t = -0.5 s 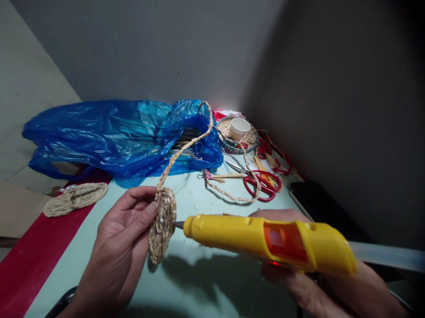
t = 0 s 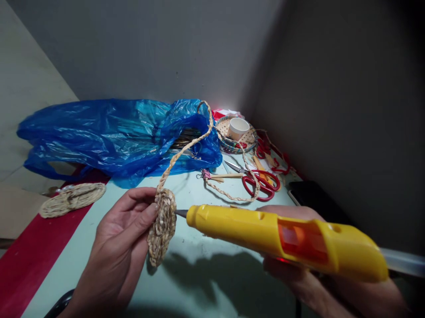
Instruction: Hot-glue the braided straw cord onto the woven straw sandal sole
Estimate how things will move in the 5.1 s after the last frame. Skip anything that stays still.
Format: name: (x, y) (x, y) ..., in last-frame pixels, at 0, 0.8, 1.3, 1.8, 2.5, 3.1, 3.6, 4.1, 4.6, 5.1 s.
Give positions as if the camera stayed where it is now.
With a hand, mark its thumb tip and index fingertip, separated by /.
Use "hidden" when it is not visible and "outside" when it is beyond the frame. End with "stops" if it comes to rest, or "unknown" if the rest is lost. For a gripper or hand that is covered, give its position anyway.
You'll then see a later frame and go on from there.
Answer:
yellow hot glue gun: (264, 237) (252, 231) (204, 246) stops
woven straw sandal sole: (162, 227) (160, 223) (140, 219) (169, 241) (168, 238) (168, 236) (167, 236) (167, 237) (167, 238) (167, 242)
braided straw cord: (193, 143) (191, 139) (187, 132) (220, 156) (235, 151) (221, 149) (208, 150) (208, 150) (199, 157) (177, 165)
left hand: (166, 203)/(155, 195) (164, 198)/(153, 189) (141, 191)/(139, 182) (172, 212)/(177, 201) unknown

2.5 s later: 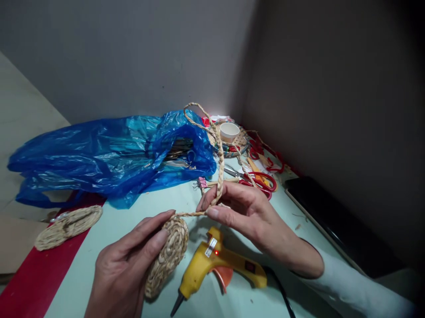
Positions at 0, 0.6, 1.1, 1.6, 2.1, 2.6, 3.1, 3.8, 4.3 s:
woven straw sandal sole: (165, 258) (166, 255) (165, 256) (165, 257) (165, 258) (165, 262) (168, 286) (181, 285) (168, 283)
braided straw cord: (220, 163) (207, 162) (196, 164) (196, 163) (188, 171) (168, 182) (185, 173) (189, 174) (183, 179)
right hand: (205, 209)/(205, 215) (200, 227)/(197, 234) (200, 233)/(194, 243) (199, 234)/(193, 243) (199, 241)/(190, 246) (191, 253)/(180, 254) (193, 230)/(188, 232) (191, 230)/(190, 233) (187, 241)/(185, 248)

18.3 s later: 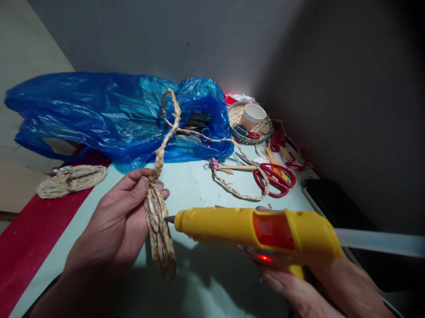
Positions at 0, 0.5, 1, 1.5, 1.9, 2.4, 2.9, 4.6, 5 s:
yellow hot glue gun: (262, 234) (243, 203) (250, 230) (261, 218) stops
woven straw sandal sole: (160, 230) (157, 224) (162, 250) (180, 261) (178, 254) (172, 253) (170, 250) (168, 248) (168, 245)
braided straw cord: (173, 132) (176, 134) (196, 134) (217, 138) (221, 138) (204, 136) (203, 137) (181, 139) (146, 161)
left hand: (157, 176)/(147, 174) (153, 175)/(147, 171) (168, 188)/(159, 180) (190, 202)/(181, 194) (193, 203)/(181, 195) (182, 197)/(177, 194) (178, 197)/(175, 194) (178, 206)/(174, 194) unknown
right hand: (267, 272)/(248, 220) (258, 225)/(236, 232) (259, 233)/(271, 258) (213, 179)/(214, 194) (206, 208)/(216, 207) (202, 224)/(207, 231) (195, 230)/(199, 235) (195, 233)/(187, 235) (198, 236)/(186, 241)

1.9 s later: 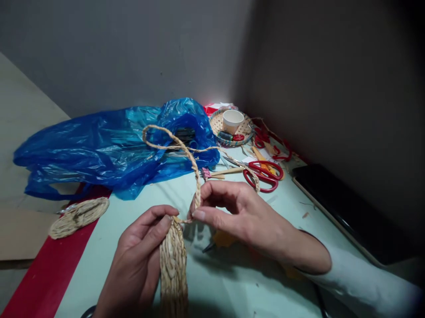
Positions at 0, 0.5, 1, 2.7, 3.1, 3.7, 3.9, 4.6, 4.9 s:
woven straw sandal sole: (173, 267) (170, 267) (169, 265) (169, 264) (169, 261) (169, 258) (169, 257) (173, 268) (178, 268)
braided straw cord: (190, 157) (180, 156) (180, 157) (162, 162) (135, 188) outside outside (81, 291) (95, 280)
left hand: (180, 217)/(172, 211) (172, 213)/(169, 211) (170, 214)/(168, 211) (173, 222)/(167, 212) unknown
right hand: (186, 221)/(196, 218) (191, 235)/(195, 241) (186, 241)/(191, 245) (190, 244)/(181, 248) (194, 246)/(182, 253) (194, 248)/(181, 258) (190, 245)/(178, 257) (184, 224)/(184, 230) (183, 232)/(184, 244)

